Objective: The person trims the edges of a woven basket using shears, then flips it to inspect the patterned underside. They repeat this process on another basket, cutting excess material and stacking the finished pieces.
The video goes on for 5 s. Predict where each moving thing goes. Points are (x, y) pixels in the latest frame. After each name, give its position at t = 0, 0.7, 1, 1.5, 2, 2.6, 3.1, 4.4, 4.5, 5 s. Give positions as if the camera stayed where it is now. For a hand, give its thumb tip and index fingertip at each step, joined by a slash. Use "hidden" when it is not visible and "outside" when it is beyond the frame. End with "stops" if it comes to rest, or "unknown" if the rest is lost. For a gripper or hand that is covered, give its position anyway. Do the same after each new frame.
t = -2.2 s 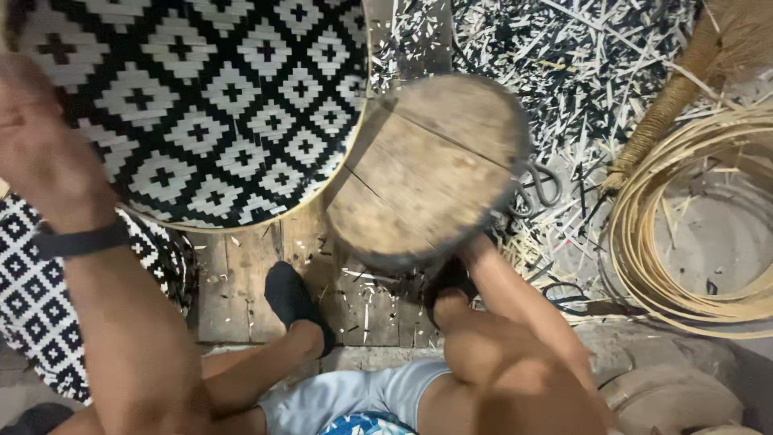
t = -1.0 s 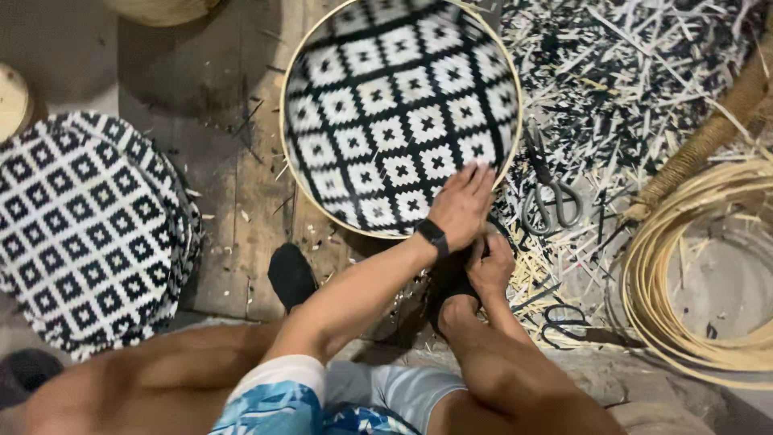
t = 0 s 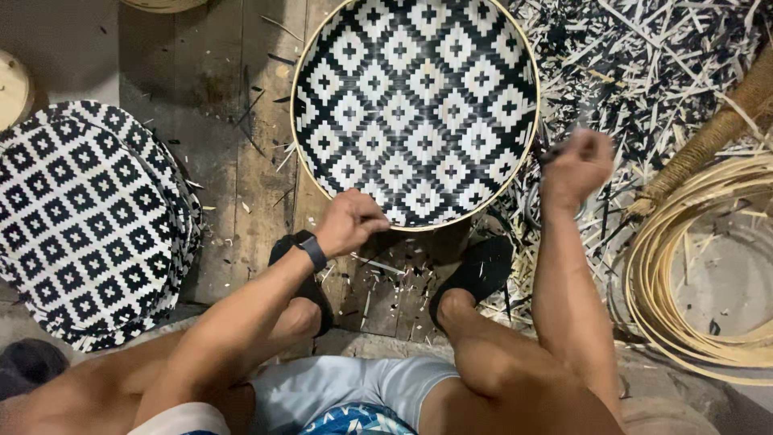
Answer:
rimmed black-and-white woven basket: (415, 106) (405, 120) (421, 118) (413, 34) outside outside outside hidden hidden hidden
black-and-white woven mat: (82, 224) (82, 224) (82, 224) (82, 224) (82, 224) (82, 224) (82, 224) (82, 224) (68, 202) outside
left hand: (386, 223)/(382, 220) (387, 221)/(390, 226) (373, 235)/(377, 218) (321, 151)/(341, 131) outside outside outside (165, 201)/(115, 176) (179, 218)/(125, 205) outside
right hand: (581, 130)/(577, 131) (482, 178)/(492, 167) (492, 174)/(496, 162) (477, 224)/(481, 211) (475, 215)/(474, 207) (477, 212)/(477, 210) (475, 206)/(472, 201) (474, 215)/(474, 210) (476, 217)/(477, 212) (485, 219)/(486, 214)

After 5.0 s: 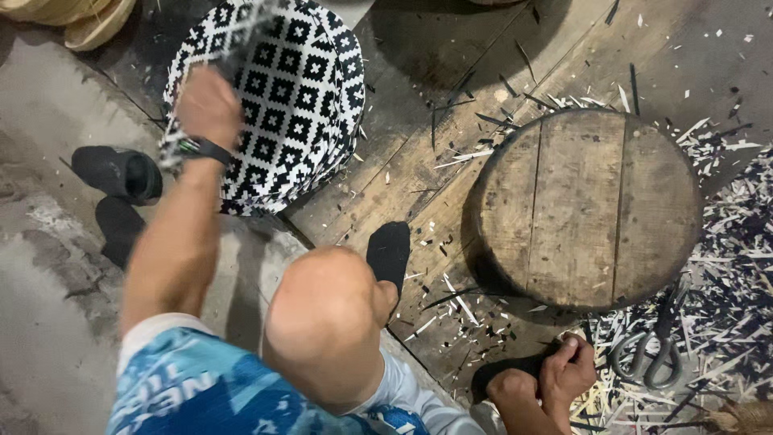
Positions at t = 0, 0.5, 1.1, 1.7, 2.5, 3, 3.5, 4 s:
black-and-white woven mat: (230, 66) (629, 214) (599, 232) (600, 237) (585, 235) (594, 246) stops
left hand: (221, 76)/(225, 84) (513, 278)/(541, 260) (480, 172)/(469, 165) (474, 188)/(470, 181) (464, 290)/(461, 286) (485, 326)/(475, 334) (588, 367)/(578, 361) (657, 267)/(673, 301)
right hand: (571, 342)/(571, 338) (630, 356)/(607, 340) (641, 318)/(641, 311) (645, 319)/(648, 316) outside outside outside outside

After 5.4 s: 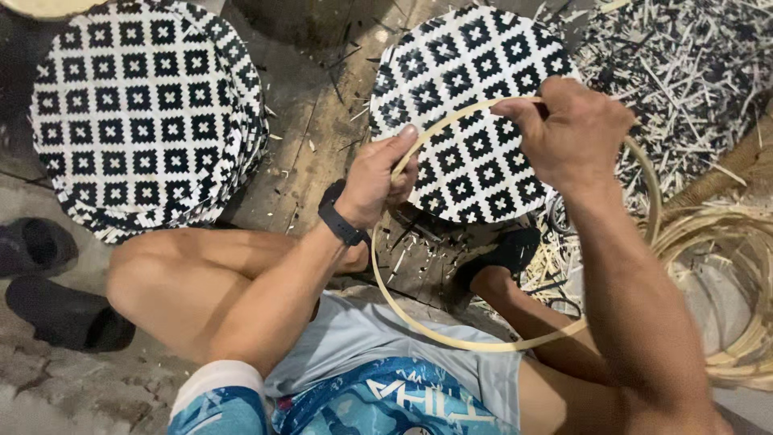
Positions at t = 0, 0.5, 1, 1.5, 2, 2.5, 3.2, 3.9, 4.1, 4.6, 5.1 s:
bamboo hoop: (517, 225) (496, 81) (537, 233) (530, 238) (524, 201) (512, 58) (505, 127) (491, 54) (494, 69) (510, 77) (479, 96)
left hand: (406, 126)/(407, 165) (320, 63)/(338, 98) (456, 111)/(456, 139) (430, 141)/(423, 175) (407, 119)/(405, 147) (317, 43)/(340, 69) (338, 61)/(344, 100) (331, 14)/(352, 33) (329, 33)/(342, 57) (335, 37)/(359, 49) (337, 66)/(348, 84)
right hand: (495, 97)/(545, 126) (693, 82)/(657, 79) (531, 116)/(556, 106) (448, 155)/(511, 142) (511, 118)/(551, 82) (690, 107)/(632, 105) (737, 73)/(667, 96) (537, 155)/(559, 126) (661, 107)/(622, 114) (669, 114)/(631, 118) (618, 135)/(617, 121)

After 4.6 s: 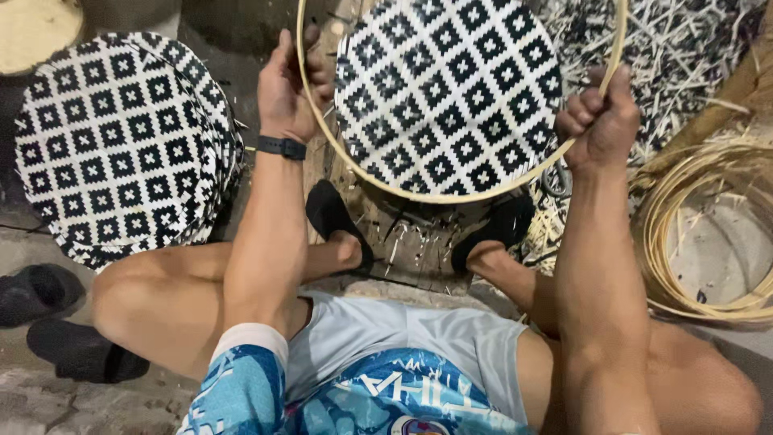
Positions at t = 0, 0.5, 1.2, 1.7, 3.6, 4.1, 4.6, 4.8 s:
black-and-white woven mat: (448, 94) (448, 94) (448, 94) (448, 94) (455, 80) (455, 75) (436, 53) (438, 52)
bamboo hoop: (461, 54) (439, 78) (447, 99) (446, 107) (453, 107) (453, 102) (426, 104) (429, 106)
left hand: (281, 41)/(307, 49) (293, 69)/(308, 85) (350, 94)/(342, 89) (351, 97)/(344, 91) unknown
right hand: (630, 68)/(594, 79) (584, 98)/(585, 83) (537, 127)/(544, 124) (532, 125)/(537, 127) (420, 174)/(415, 128) (402, 168)/(409, 132) (459, 45)/(457, 41) (460, 41)/(458, 49)

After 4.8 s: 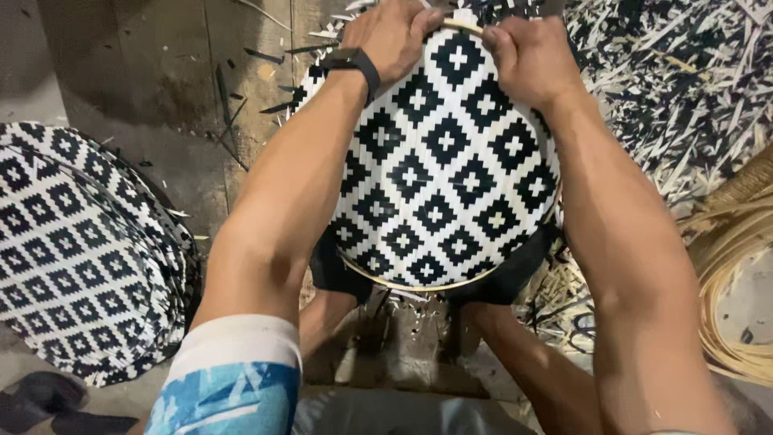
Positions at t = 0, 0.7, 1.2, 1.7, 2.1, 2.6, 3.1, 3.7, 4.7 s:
black-and-white woven mat: (435, 155) (439, 170) (437, 161) (433, 170) (425, 162) (437, 170) (422, 152) (446, 192) (439, 188)
bamboo hoop: (437, 155) (439, 170) (437, 161) (439, 169) (438, 160) (447, 168) (423, 151) (446, 189) (439, 184)
left hand: (429, 11)/(427, 15) (436, 18)/(406, 17) (434, 14)/(414, 17) (369, 55)/(331, 10) (314, 83)/(325, 120) (303, 108)/(320, 132) (301, 100)/(320, 127) (355, 195)/(328, 173) (370, 227)/(382, 226)
right hand: (492, 29)/(489, 39) (547, 48)/(542, 55) (557, 79)/(549, 104) (395, 8)/(422, 22) (373, 30)/(432, 40) (325, 83)/(389, 68) (512, 44)/(537, 27) (607, 210)/(603, 192) (535, 287)/(508, 264)

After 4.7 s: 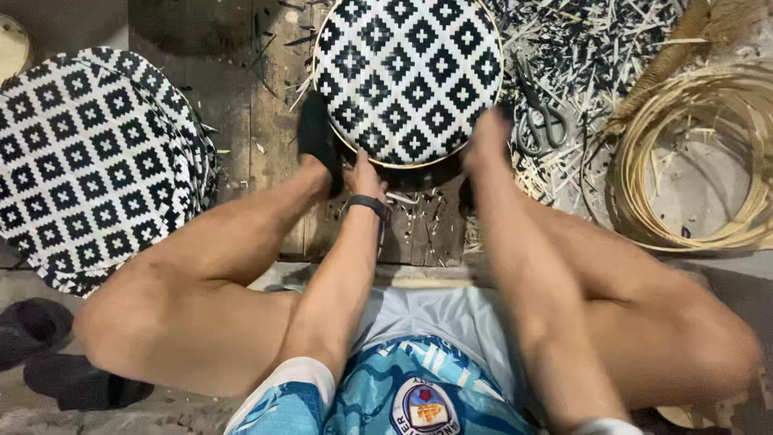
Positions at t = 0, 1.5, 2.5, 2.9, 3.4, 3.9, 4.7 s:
round wooden mold: hidden (431, 60) (430, 78) (424, 89) (421, 87) stops
black-and-white woven mat: (407, 73) (410, 115) (426, 167) (417, 176) stops
bamboo hoop: (407, 73) (410, 125) (430, 81) (424, 92) (419, 87) stops
large metal shears: (535, 111) (535, 111) (535, 111) (535, 111) (533, 118) (505, 138) (517, 149)
left hand: (361, 150)/(370, 160) (318, 19)/(330, 33) (418, 98)/(362, 59) (408, 111)/(366, 70) (407, 94)/(407, 34) (402, 100)/(361, 72) (404, 94)/(375, 54)
right hand: (470, 86)/(454, 89) (584, 21)/(546, 35) (447, 81)/(463, 23) (472, 85)/(490, 57) (531, 146)/(545, 133) (501, 142)/(515, 143) (514, 150)/(525, 154)

